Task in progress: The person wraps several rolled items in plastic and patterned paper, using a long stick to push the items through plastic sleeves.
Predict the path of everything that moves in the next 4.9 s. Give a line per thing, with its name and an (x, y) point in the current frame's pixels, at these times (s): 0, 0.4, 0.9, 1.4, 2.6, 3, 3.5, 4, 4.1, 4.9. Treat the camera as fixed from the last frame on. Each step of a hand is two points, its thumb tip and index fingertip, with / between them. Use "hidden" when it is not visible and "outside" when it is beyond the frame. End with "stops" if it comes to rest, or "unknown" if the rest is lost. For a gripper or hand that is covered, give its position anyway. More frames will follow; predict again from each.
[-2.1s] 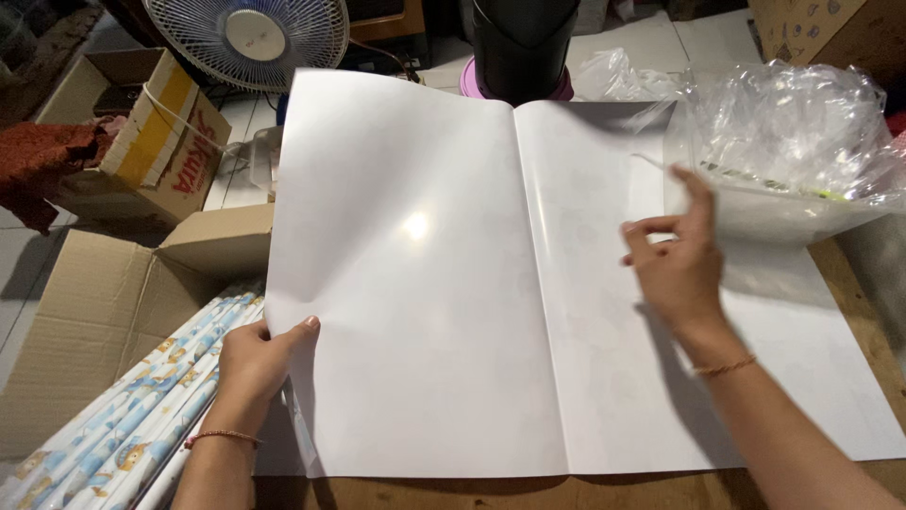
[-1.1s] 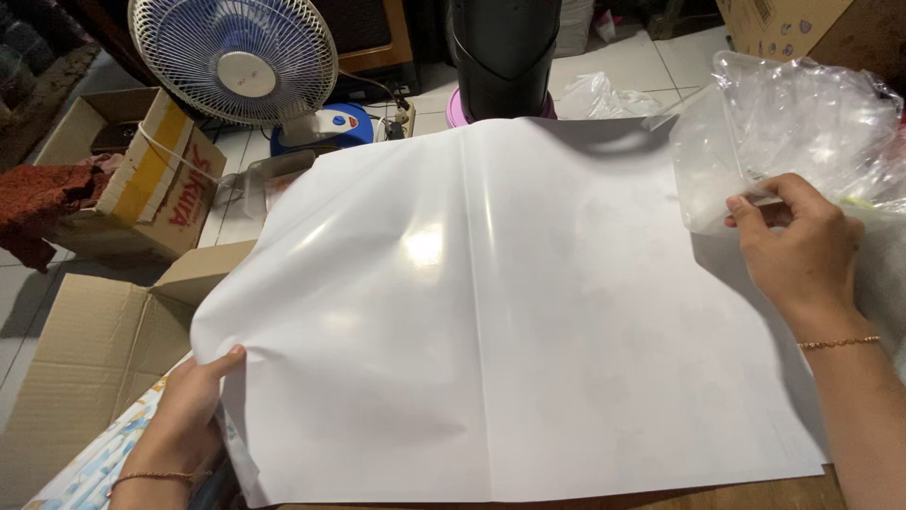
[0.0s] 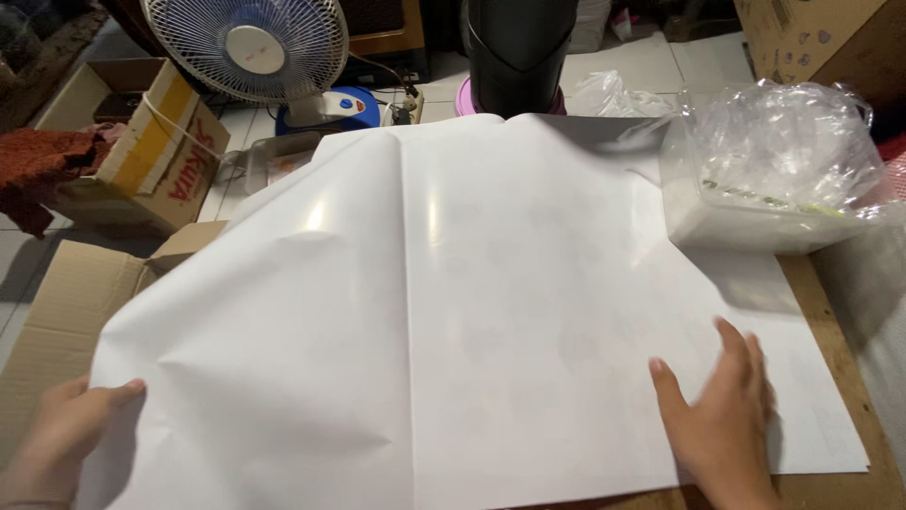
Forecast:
bear-patterned wrapping paper sheet: (408, 312) (404, 308) (395, 310) (407, 310) (363, 326) (380, 314) (419, 258) (461, 258) (470, 264) (460, 276)
left hand: (138, 388)/(122, 392) (128, 403)/(118, 409) (114, 414)/(98, 422) (150, 413)/(136, 416) (260, 393)/(272, 401) (296, 384)/(306, 379) (419, 335)/(432, 337) (332, 330)/(338, 333) (303, 340)/(297, 335) (443, 375)/(449, 366)
right hand: (649, 365)/(722, 323) (607, 396)/(700, 357) (598, 390)/(665, 340) (537, 342)/(588, 245) (455, 355)/(475, 284) (515, 340)/(532, 288) (577, 334)/(561, 373) (644, 339)/(635, 334) (665, 336)/(667, 319) (678, 324)/(681, 294)

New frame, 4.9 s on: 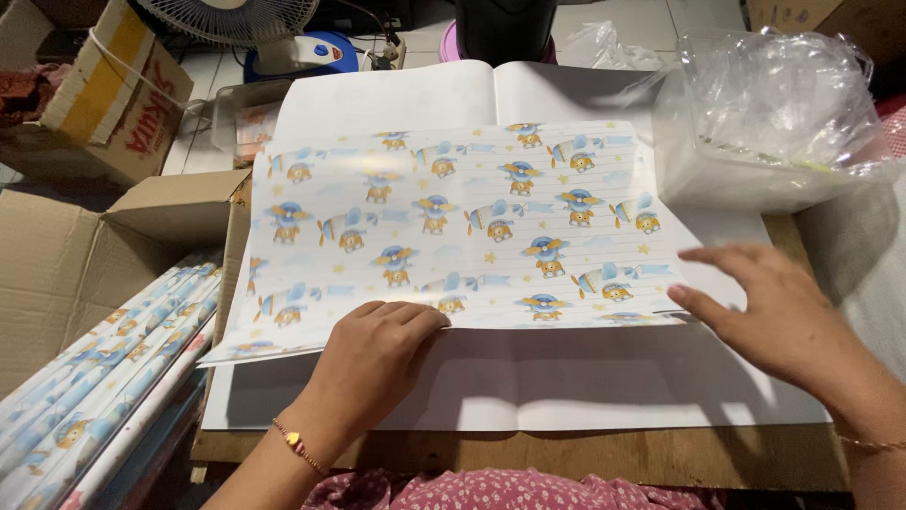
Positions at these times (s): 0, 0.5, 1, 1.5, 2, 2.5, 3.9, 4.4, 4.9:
bear-patterned wrapping paper sheet: (453, 234) (489, 319) (520, 377) (525, 373) (527, 355) (527, 333) (569, 306) (566, 312) (547, 340)
left hand: (432, 336)/(438, 328) (459, 365)/(432, 366) (503, 326)/(472, 322) (505, 364)/(457, 352) (532, 365)/(503, 303) (502, 409)/(496, 293) (524, 345)/(522, 285) (539, 353)/(542, 301) (530, 370)/(516, 305)
right hand: (677, 292)/(681, 261) (560, 382)/(546, 364) (596, 355)/(595, 340) (578, 404)/(563, 333) (595, 464)/(552, 319) (609, 436)/(575, 303) (587, 363)/(612, 306) (575, 316)/(604, 311) (559, 339)/(601, 338)

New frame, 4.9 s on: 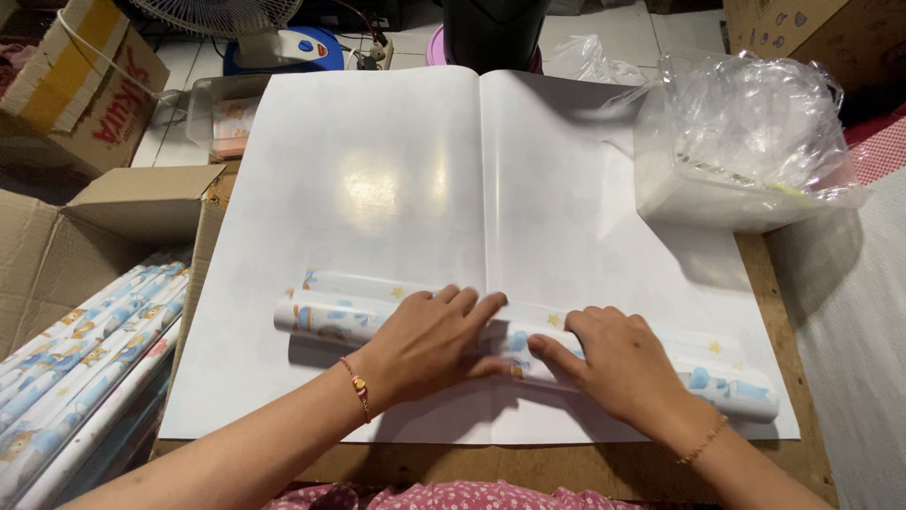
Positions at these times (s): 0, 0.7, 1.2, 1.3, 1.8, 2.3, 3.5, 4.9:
bear-patterned wrapping paper sheet: (521, 347) (497, 335) (487, 336) (493, 352) (488, 351) (492, 334) (475, 291) (463, 257)
left hand: (503, 377)/(491, 311) (479, 365)/(491, 311) (473, 364)/(471, 320) (473, 388)/(462, 350) (459, 402)/(448, 385) (479, 370)/(455, 363) (442, 305)/(429, 300) (403, 279)/(384, 283)
right hand: (533, 346)/(574, 345) (501, 348)/(530, 325) (509, 376)/(513, 320) (509, 394)/(505, 324) (538, 365)/(527, 335) (529, 355)/(534, 337) (512, 314)/(526, 312) (533, 263)/(544, 261)

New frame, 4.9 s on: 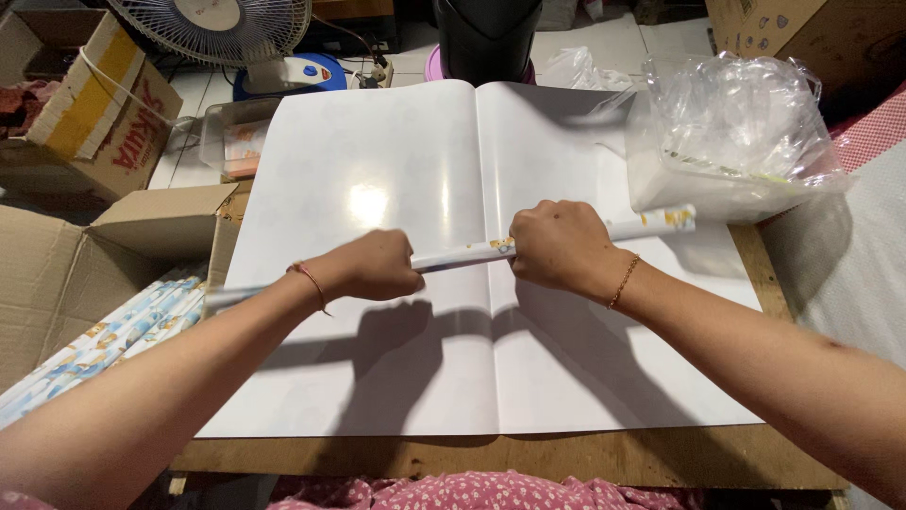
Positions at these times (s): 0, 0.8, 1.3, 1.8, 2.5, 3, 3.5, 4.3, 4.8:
bear-patterned wrapping paper sheet: (460, 256) (455, 229) (447, 228) (440, 235) (441, 261) (435, 271) (455, 277) (716, 156) (739, 124)
left hand: (404, 280)/(386, 285) (403, 247)/(389, 253) (396, 229)/(385, 233) (382, 255)/(370, 262) (391, 280)/(381, 284) (465, 268)/(394, 311) (473, 285)/(403, 318) (533, 266)/(539, 285) (513, 244)/(530, 268)
right hand: (528, 259)/(538, 257) (510, 251)/(529, 250) (492, 247)/(525, 246) (491, 234)/(515, 231) (507, 271)/(521, 267) (516, 280)/(539, 264) (753, 132)/(622, 148) (558, 89)/(577, 90) (579, 63)/(594, 82)

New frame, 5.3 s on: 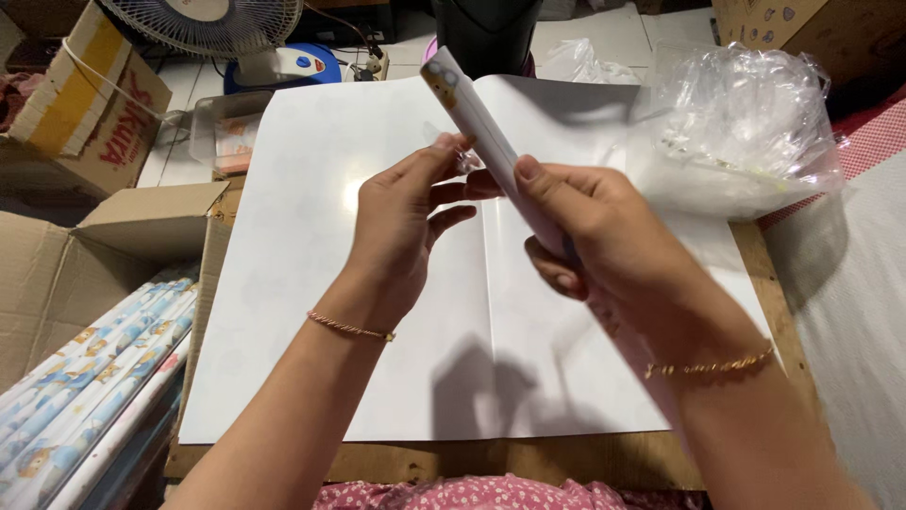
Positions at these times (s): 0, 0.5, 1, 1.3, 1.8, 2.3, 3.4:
bear-patterned wrapping paper sheet: (566, 255) (556, 300) (553, 309) (551, 311) (550, 317) (548, 312) (610, 285)
long clear plastic sleeve: (531, 319) (507, 342) (530, 365) (539, 355) (531, 362) (530, 364) (451, 397)
left hand: (448, 137)/(480, 145) (451, 203)/(449, 221) (448, 231)/(449, 238) (447, 239)/(440, 245) (449, 243)/(454, 242) (429, 221)/(456, 233) (419, 179)/(424, 198)
right hand: (523, 163)/(492, 216) (506, 222)/(455, 252) (495, 239)/(455, 272) (489, 242)/(451, 279) (483, 253)/(451, 291) (485, 244)/(454, 271) (555, 231)/(518, 174)

